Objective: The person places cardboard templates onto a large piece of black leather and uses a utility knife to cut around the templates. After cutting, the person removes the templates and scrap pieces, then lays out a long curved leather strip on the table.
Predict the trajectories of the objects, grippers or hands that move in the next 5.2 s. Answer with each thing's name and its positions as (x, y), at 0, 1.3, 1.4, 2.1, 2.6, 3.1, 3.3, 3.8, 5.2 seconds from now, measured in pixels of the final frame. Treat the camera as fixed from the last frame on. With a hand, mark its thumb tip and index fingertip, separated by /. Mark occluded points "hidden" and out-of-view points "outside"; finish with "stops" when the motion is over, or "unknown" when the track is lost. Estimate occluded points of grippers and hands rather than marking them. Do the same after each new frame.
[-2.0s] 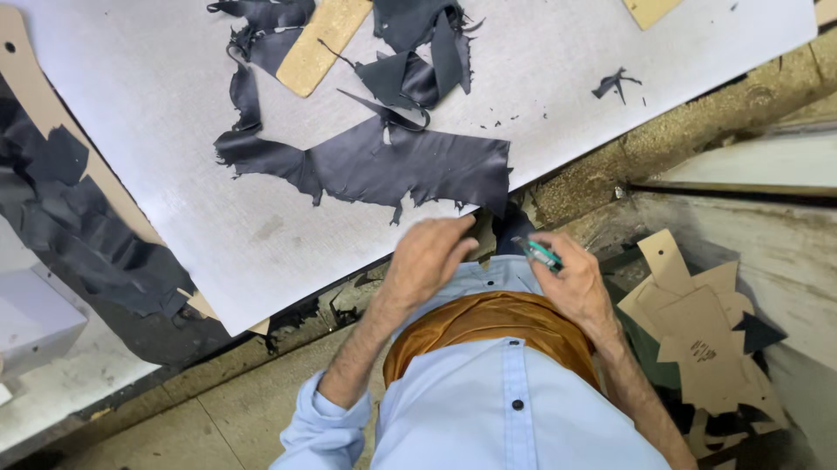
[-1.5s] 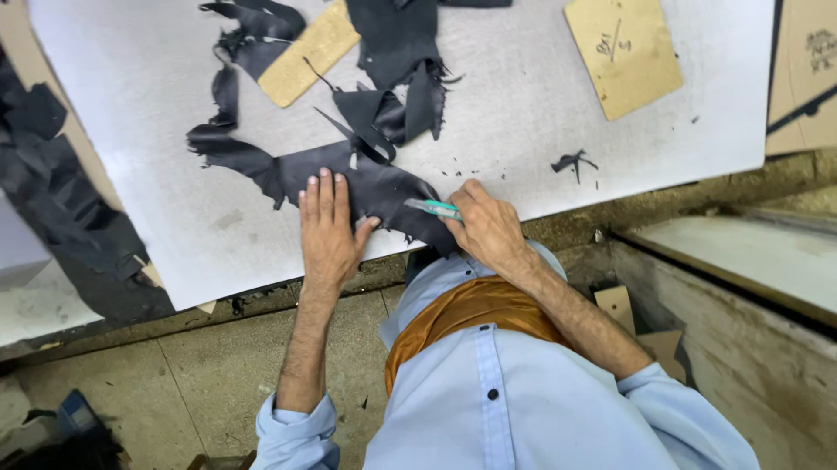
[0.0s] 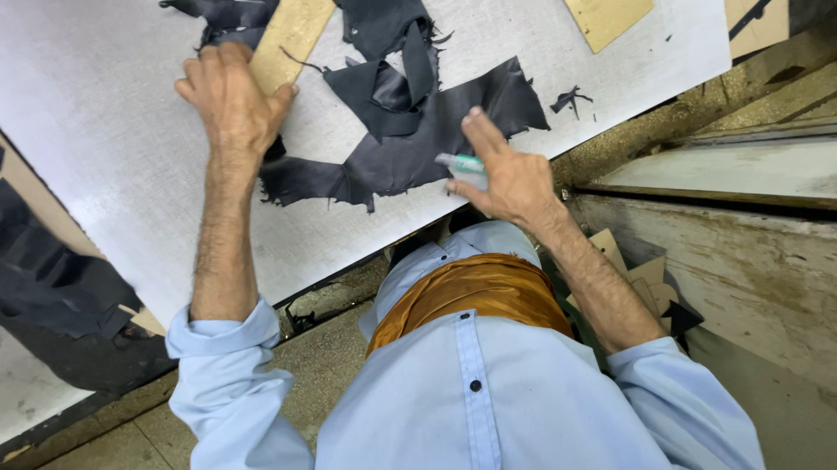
teal utility knife: (462, 163) (546, 114) (572, 111) (556, 119) (566, 120) (509, 104) (488, 98) (632, 41) (507, 222)
narrow cardboard template with hole: (290, 39) (449, 132) (451, 132) (461, 125) (462, 124) (466, 125) (475, 125) (455, 138) (449, 129)
left hand: (288, 88)/(252, 59) (426, 179)/(419, 156) (431, 172)/(424, 147) (446, 159)/(424, 124) (515, 208)/(475, 138) (522, 211)/(481, 150) (522, 213)/(481, 154) (512, 212)/(469, 146) (494, 193)/(465, 132)
right hand: (457, 182)/(480, 118) (537, 121)/(541, 91) (556, 117)/(557, 101) (555, 134)/(557, 117) (556, 120)/(558, 106) (424, 131)/(411, 120) (419, 139)/(408, 126) (545, 67)/(537, 61) (511, 215)/(496, 191)

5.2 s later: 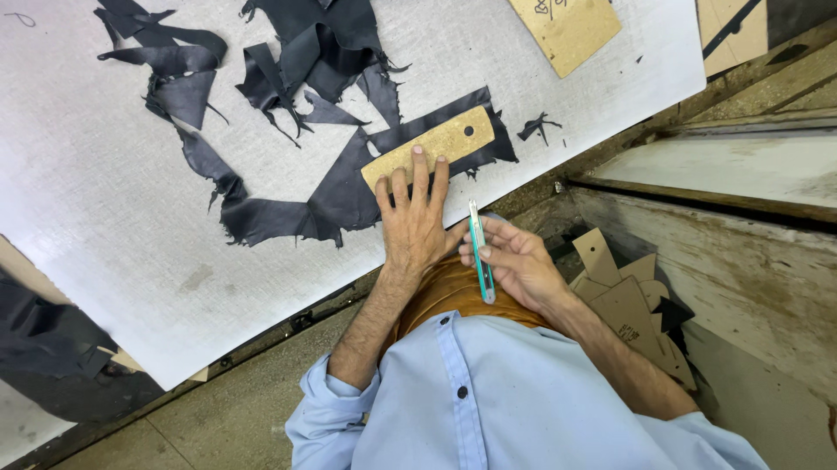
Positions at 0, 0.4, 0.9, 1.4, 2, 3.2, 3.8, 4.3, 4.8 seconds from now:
teal utility knife: (480, 253) (489, 233) (509, 170) (521, 175) (488, 101) hidden (445, 212) (472, 169) (602, 102)
left hand: (470, 220)/(438, 161) (473, 215)/(438, 162) (475, 217)/(437, 158) (473, 215)/(436, 156) (489, 209)/(466, 121) (427, 134)/(463, 114) (418, 144)/(459, 121) (397, 183)/(455, 126) (401, 156)/(443, 127)
right hand: (482, 247)/(470, 221) (494, 240)/(483, 217) (512, 180)/(509, 165) (523, 182)/(522, 159) (504, 130)/(502, 105) (383, 195)/(378, 176) (434, 216)/(431, 202) (405, 204)/(396, 194) (511, 131)/(518, 130)

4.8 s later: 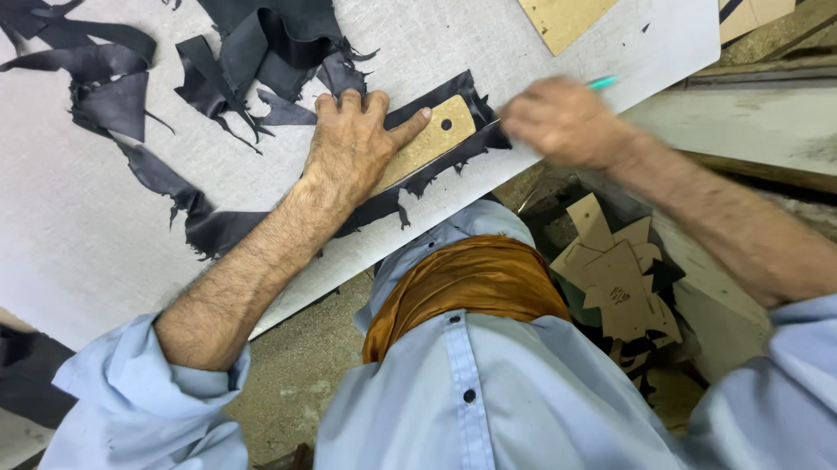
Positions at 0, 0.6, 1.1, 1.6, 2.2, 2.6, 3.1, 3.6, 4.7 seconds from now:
teal utility knife: (599, 85) (480, 118) (530, 92) (785, 38) (450, 120) (438, 146) (465, 187) (468, 185) (351, 67)
narrow cardboard template with hole: (421, 146) (438, 189) (438, 189) (438, 189) (438, 189) (428, 172) (430, 184) (427, 180) outside
long ragged black leather remnant: (225, 230) (279, 225) (252, 229) (253, 229) (289, 229) (289, 229) (289, 229) (289, 229) (103, 45)
cut black leather strip: hidden (427, 129) (437, 121) outside (375, 293) (51, 344) (79, 344) hidden hidden
left hand: (383, 147)/(426, 115) (399, 184)/(393, 143) (397, 187)/(361, 120) (396, 181)/(365, 115) (368, 265)/(369, 248) (40, 343)/(22, 324) (168, 316)/(112, 315) (66, 316)/outside (149, 62)/(152, 61)
right hand: (500, 118)/(507, 117) (464, 129)/(490, 103) (506, 85)/(520, 87) (739, 20)/outside (417, 123)/(413, 95) (419, 149)/(424, 126) (452, 196)/(452, 150) (448, 195)/(449, 156) (328, 68)/(337, 30)

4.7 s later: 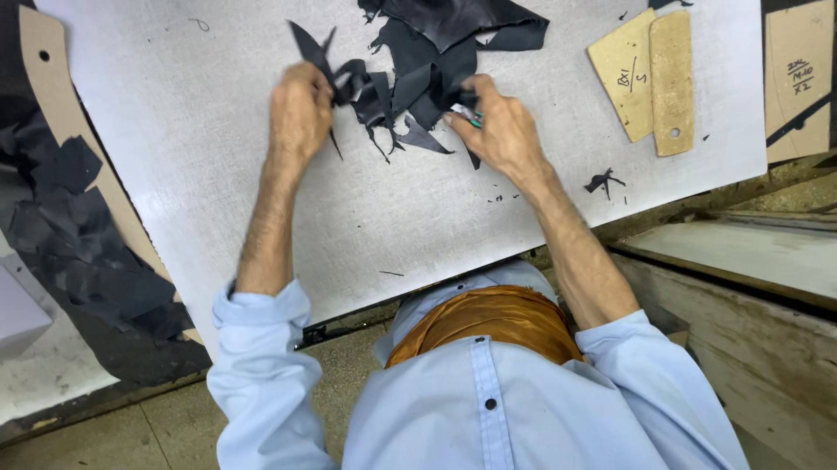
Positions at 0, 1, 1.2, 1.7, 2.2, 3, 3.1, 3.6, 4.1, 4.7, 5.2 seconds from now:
teal utility knife: (471, 120) (536, 241) (537, 200) (457, 76) (559, 116) (514, 143) (509, 146) (489, 158) (622, 98) (560, 4) (620, 162)
large black leather piece with narrow tail: (451, 20) (447, 74) (448, 66) (465, 13) (483, 108) outside outside (401, 56) (407, 35) (195, 23) (195, 23)
large notched black leather piece: hidden hidden hidden outside outside outside outside outside outside outside (494, 160)
small triangular black leather scrap: hidden hidden hidden hidden hidden (472, 131) (472, 131) (469, 128) (572, 89) (572, 89) hidden
left hand: (323, 87)/(325, 87) (441, 330)/(438, 303) (457, 199)/(429, 151) (386, 70)/(387, 66) (411, 146)/(409, 101) unknown
right hand: (455, 117)/(469, 93) (514, 227)/(516, 218) (517, 187)/(529, 164) (426, 102)/(461, 10) (554, 91)/(549, 88) outside outside (479, 158)/(494, 142) (608, 83)/(641, 59) outside (579, 170)/(584, 141)

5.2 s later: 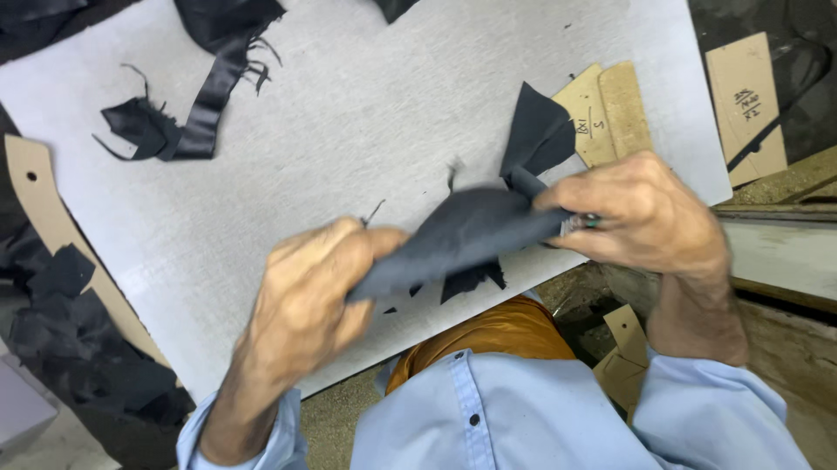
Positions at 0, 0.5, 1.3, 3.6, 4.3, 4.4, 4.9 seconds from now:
teal utility knife: (582, 223) (523, 89) (537, 199) hidden (540, 242) (585, 225) (763, 157)
large notched black leather piece: (464, 235) (369, 197) (379, 210) (396, 213) (362, 186) (367, 189) (394, 215)
left hand: (381, 261)/(398, 238) (198, 213)/(172, 200) (330, 304)/(299, 300) (440, 133)/(412, 62) (460, 195)/(419, 131) (471, 225)/(432, 162) (429, 155)/(366, 114)
right hand: (546, 233)/(547, 205) (518, 87)/(520, 46) (513, 195)/(526, 193) unknown

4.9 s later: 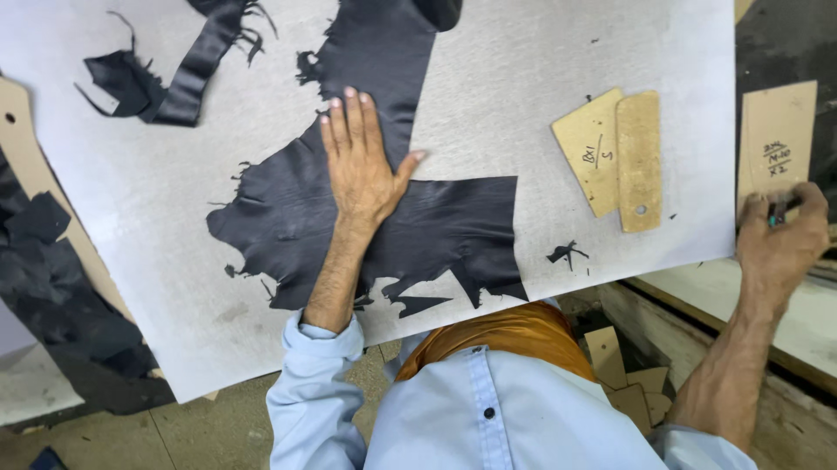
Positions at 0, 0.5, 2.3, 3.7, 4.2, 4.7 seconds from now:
teal utility knife: (777, 215) hidden hidden (482, 238) (476, 301) (476, 308)
large notched black leather piece: (373, 215) (344, 190) stops
left hand: (424, 154)/(364, 101) (325, 232)/(255, 203) (429, 240)/(382, 193) (359, 279)/(337, 257) (343, 285)/(329, 258) (337, 286)/(326, 259)
right hand: (760, 206)/(794, 194) (768, 210)/(768, 220) outside (465, 224)/(469, 199) (470, 288)/(457, 272) (473, 303)/(463, 297)

